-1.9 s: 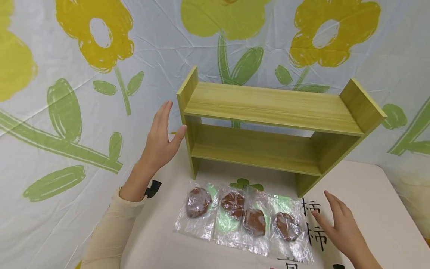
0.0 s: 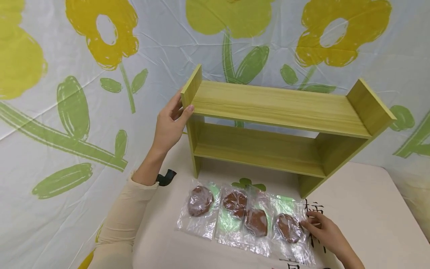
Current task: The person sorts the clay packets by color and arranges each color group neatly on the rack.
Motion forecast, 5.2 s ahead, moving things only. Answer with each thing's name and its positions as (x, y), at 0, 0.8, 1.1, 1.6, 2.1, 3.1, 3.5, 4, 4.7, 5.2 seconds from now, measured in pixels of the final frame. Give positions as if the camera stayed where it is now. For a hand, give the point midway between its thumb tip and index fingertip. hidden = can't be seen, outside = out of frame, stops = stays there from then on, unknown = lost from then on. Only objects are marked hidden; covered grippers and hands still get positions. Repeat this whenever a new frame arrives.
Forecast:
brown clay packet: (289, 228) (287, 226) (286, 226) (284, 226) (286, 224) (263, 208) (248, 206) (229, 191) (219, 163) (216, 159)
right hand: (305, 219) (303, 226) (301, 224) (298, 223) (301, 225) (278, 210) (263, 206) (246, 193) (234, 167) (231, 166)

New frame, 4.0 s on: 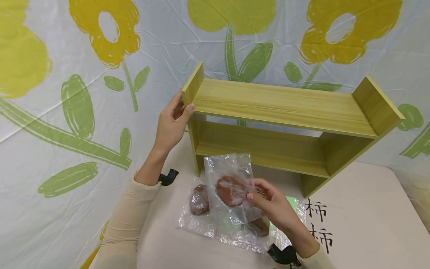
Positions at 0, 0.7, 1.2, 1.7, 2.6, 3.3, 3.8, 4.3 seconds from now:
brown clay packet: (231, 191) (221, 162) (217, 158) (216, 158) (215, 161) (216, 155) stops
right hand: (248, 193) (236, 166) (233, 164) (229, 170) (230, 165) (230, 161) (225, 167) (221, 179)

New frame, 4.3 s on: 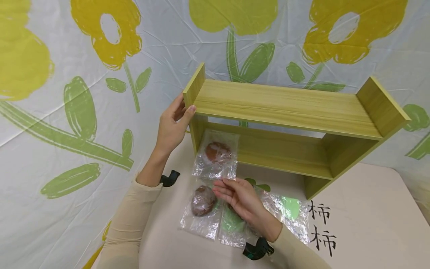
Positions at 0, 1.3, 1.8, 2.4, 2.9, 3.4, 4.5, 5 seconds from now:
brown clay packet: (218, 153) (221, 143) stops
right hand: (223, 180) (238, 174) (264, 188) (284, 204) (289, 212) (288, 218) (278, 213) (276, 221)

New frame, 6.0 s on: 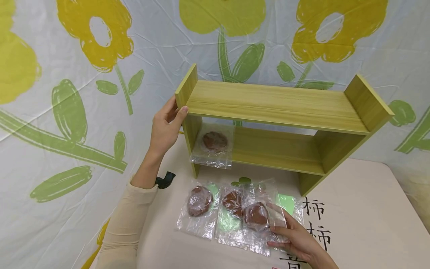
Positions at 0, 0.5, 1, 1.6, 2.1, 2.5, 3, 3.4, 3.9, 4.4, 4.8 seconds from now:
brown clay packet: (257, 215) (255, 215) (258, 206) (252, 183) (249, 170) (248, 160) (248, 158) (247, 152) stops
right hand: (272, 217) (271, 216) (274, 208) (269, 188) (263, 183) (261, 172) (256, 187) (256, 178) (255, 174) (256, 186) (260, 197)

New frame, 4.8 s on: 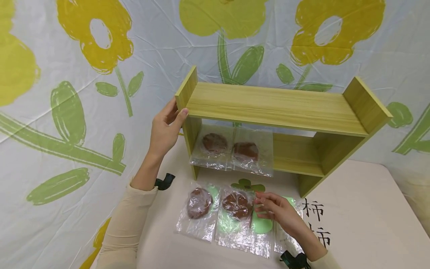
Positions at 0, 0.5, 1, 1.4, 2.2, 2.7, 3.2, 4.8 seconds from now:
brown clay packet: (236, 205) (236, 205) (236, 205) (236, 205) (237, 204) (237, 203) (238, 202) (271, 190)
right hand: (260, 199) (262, 211) (257, 210) (255, 216) (256, 208) (250, 210) (251, 210) (286, 197)

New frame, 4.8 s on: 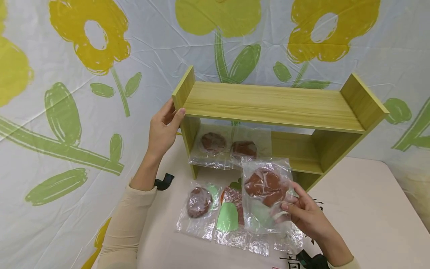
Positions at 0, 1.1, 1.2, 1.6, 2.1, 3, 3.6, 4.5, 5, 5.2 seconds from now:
brown clay packet: (265, 188) (279, 166) (280, 165) (280, 163) (277, 150) (276, 146) stops
right hand: (284, 194) (294, 183) (294, 187) (293, 190) (292, 174) (284, 176) (284, 174) (237, 199) (227, 202) (225, 203)

